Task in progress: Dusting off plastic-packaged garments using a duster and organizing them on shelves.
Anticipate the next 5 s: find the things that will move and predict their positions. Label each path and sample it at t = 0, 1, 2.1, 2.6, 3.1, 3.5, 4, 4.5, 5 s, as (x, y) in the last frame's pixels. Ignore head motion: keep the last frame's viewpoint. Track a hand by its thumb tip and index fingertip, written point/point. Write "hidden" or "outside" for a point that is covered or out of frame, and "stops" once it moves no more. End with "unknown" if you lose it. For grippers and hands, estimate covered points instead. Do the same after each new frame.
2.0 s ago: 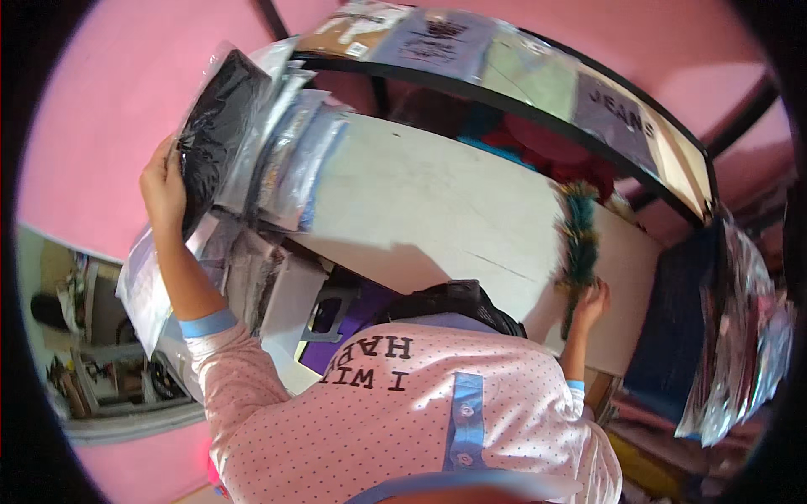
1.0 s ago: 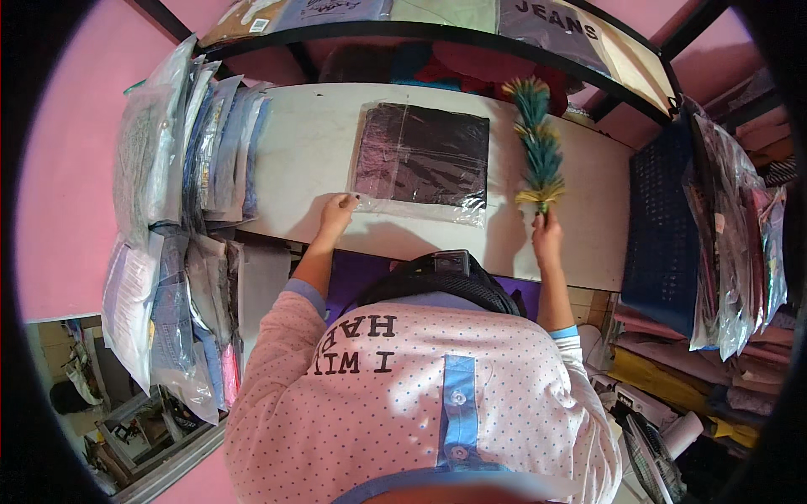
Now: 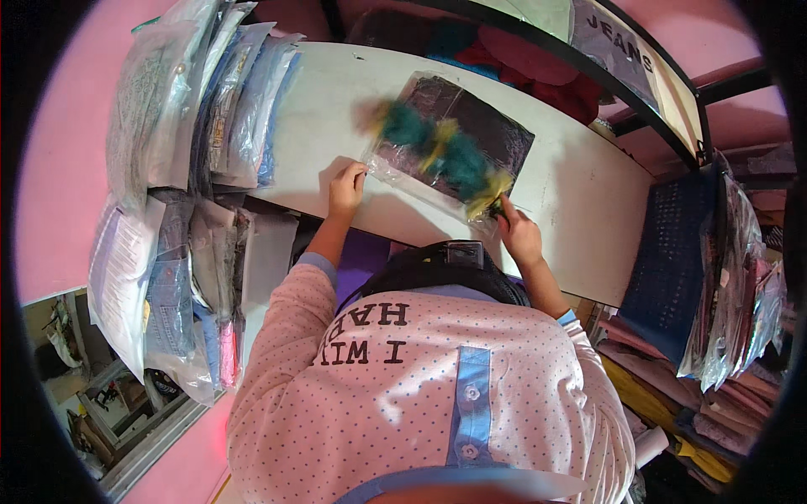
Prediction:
black garment in clear plastic bag: (451, 145) (457, 149) (457, 149) (457, 149) (457, 149) (457, 149) (457, 149) (460, 151) (539, 121)
green and yellow feather duster: (444, 157) (426, 164) (539, 156) (460, 179) (445, 180) (444, 147) (527, 140) (564, 181) (591, 198)
left hand: (361, 174)/(361, 163) (373, 175)/(372, 150) (374, 172)/(373, 146) (367, 172)/(372, 156) (363, 169)/(359, 144) (363, 170)/(358, 144) (360, 155)/(355, 132) (412, 119)/(405, 116) (463, 103)/(470, 93)
right hand: (497, 219)/(500, 196) (489, 216)/(493, 193) (531, 231)/(542, 216) (506, 252)/(516, 232) (499, 244)/(505, 222) (492, 216)/(499, 194) (519, 205)/(532, 192) (550, 243)/(561, 233) (566, 259)/(576, 252)

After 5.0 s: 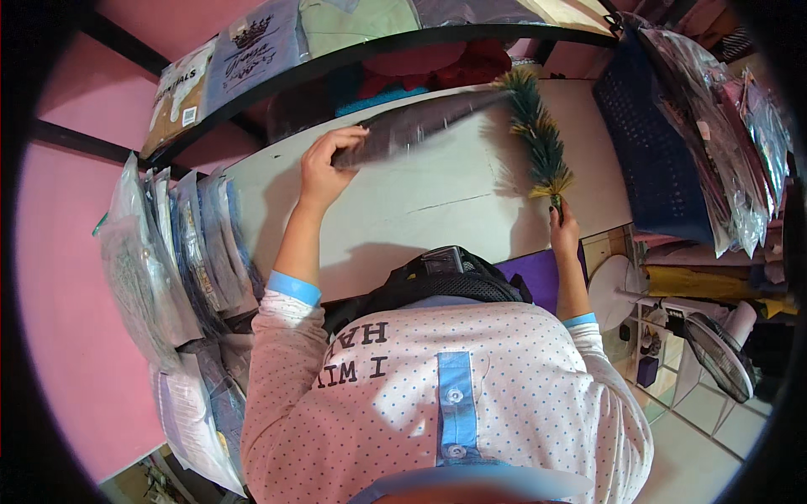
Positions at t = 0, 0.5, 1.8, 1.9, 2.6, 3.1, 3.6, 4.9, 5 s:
black garment in clear plastic bag: (416, 126) (395, 171) (376, 179) stops
green and yellow feather duster: (540, 141) (447, 144) (370, 210) (389, 160) (368, 154) (416, 133) (404, 166) (390, 172) (410, 152)
left hand: (356, 152)/(354, 142) (349, 230)/(350, 227) (316, 252)/(303, 238) (317, 251)/(304, 237) (316, 252)/(302, 237) (316, 252)/(302, 237) (315, 253)/(301, 237) (322, 251)/(313, 238) (329, 247)/(323, 236)
right hand: (552, 210)/(558, 197) (495, 217)/(496, 197) (454, 226)/(442, 206) (451, 214)/(446, 192) (434, 192)/(429, 170) (456, 192)/(454, 170) (476, 216)/(473, 193) (463, 216)/(456, 193) (461, 211)/(458, 186)

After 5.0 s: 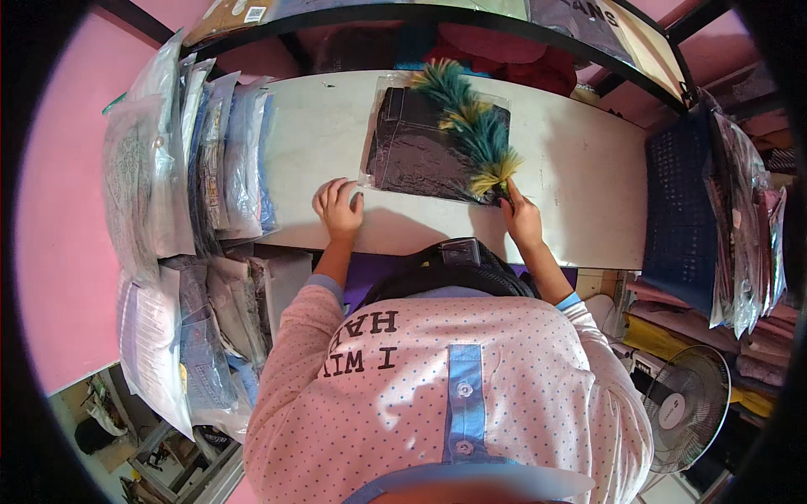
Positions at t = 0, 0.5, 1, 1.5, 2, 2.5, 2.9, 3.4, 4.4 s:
black garment in clear plastic bag: (439, 144) (439, 144) (439, 144) (439, 144) (439, 144) (442, 144) (423, 142) (403, 129) (446, 134)
green and yellow feather duster: (472, 130) (423, 160) (471, 130) (428, 138) (421, 137) (506, 146) (596, 179) stops
left hand: (354, 196)/(350, 183) (364, 184)/(360, 178) (349, 189)/(350, 177) (333, 191)/(317, 173) (383, 188)/(377, 159) (415, 184)/(415, 153) (372, 165)/(385, 151) (392, 185)/(398, 158) (398, 166)/(393, 146)
right hand: (499, 203)/(504, 179) (491, 213)/(492, 189) (499, 205)/(504, 182) (474, 203)/(473, 180) (483, 192)/(484, 169) (523, 226)/(533, 204) (589, 234)/(608, 222) (462, 176)/(464, 154) (471, 162)/(477, 140)

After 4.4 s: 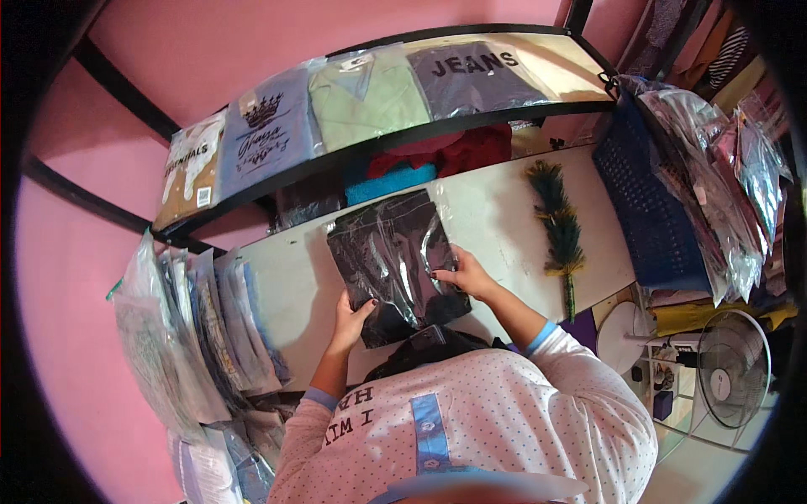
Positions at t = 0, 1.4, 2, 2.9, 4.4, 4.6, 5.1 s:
black garment in clear plastic bag: (397, 266) (471, 72) (473, 82) stops
green patterned garment in clear plastic bag: (151, 340) (151, 340) (151, 340) (156, 361) (273, 228) (382, 216) (461, 246)
left hand: (373, 299)/(363, 282) (423, 112)/(400, 84) (382, 280)/(373, 260) (198, 406)/(181, 395) (196, 221)/(188, 185) (293, 220)/(297, 195) (411, 330)/(419, 335)
right hand: (432, 274)/(432, 250) (497, 75)/(504, 49) (540, 170)/(537, 155) (422, 311)/(413, 294) (564, 260)/(580, 241) (552, 271)/(574, 245) (573, 271)/(575, 272)

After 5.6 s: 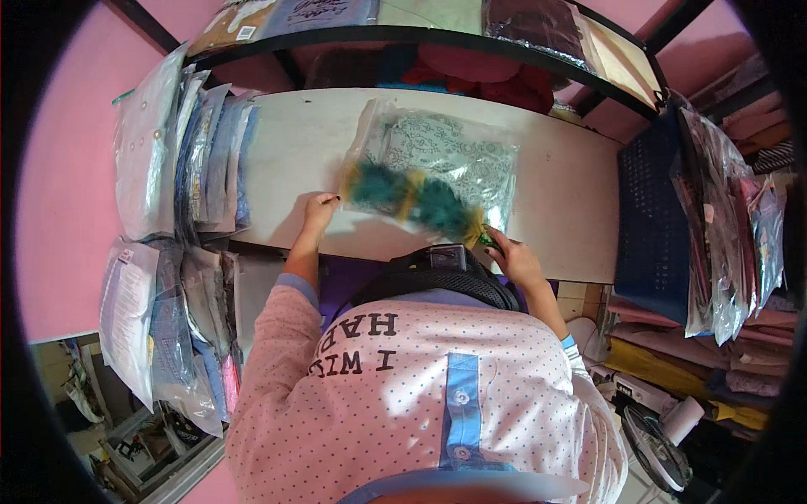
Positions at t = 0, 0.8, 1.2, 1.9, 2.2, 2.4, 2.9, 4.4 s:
green and yellow feather duster: (419, 202) (397, 182) (415, 145) (406, 195) (470, 153) (451, 168) (493, 157) (415, 203)
green patterned garment in clear plastic bag: (435, 166) (420, 167) stops
left hand: (339, 200)/(341, 198) (327, 196)/(326, 192) (333, 188)/(330, 176) (328, 194)/(332, 187) (328, 201)/(334, 194) (328, 207)/(334, 197) (327, 208)/(327, 193) (326, 209)/(325, 208)
right hand: (495, 243)/(496, 227) (473, 224)/(476, 205) (470, 206)/(477, 187) (475, 246)/(479, 225) (492, 237)/(501, 218) (485, 243)/(493, 225) (499, 227)/(511, 213) (480, 258)/(485, 239)

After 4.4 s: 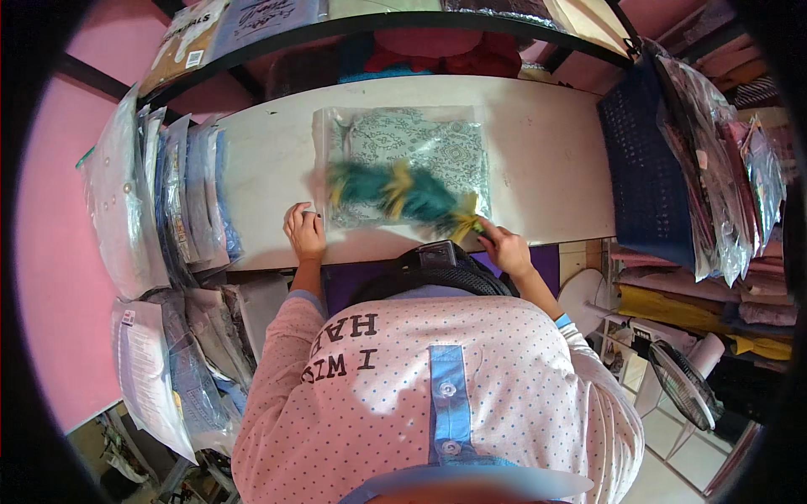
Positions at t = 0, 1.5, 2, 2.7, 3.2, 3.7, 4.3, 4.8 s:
green and yellow feather duster: (406, 195) (507, 114) (545, 124) (545, 124) (532, 114) (390, 141) (382, 163) (378, 139)
left hand: (315, 219)/(313, 218) (314, 220)/(312, 221) (317, 142)/(314, 136) (310, 198)/(317, 190) (323, 206)/(320, 206) (321, 208)/(318, 208) (329, 212)/(316, 190) (338, 213)/(336, 193)
right hand: (481, 236)/(482, 216) (521, 179)/(530, 167) (481, 134)/(487, 136) (527, 176)/(528, 166) (527, 184)/(536, 175) (458, 204)/(450, 178) (464, 215)/(453, 190) (453, 197)/(447, 169)

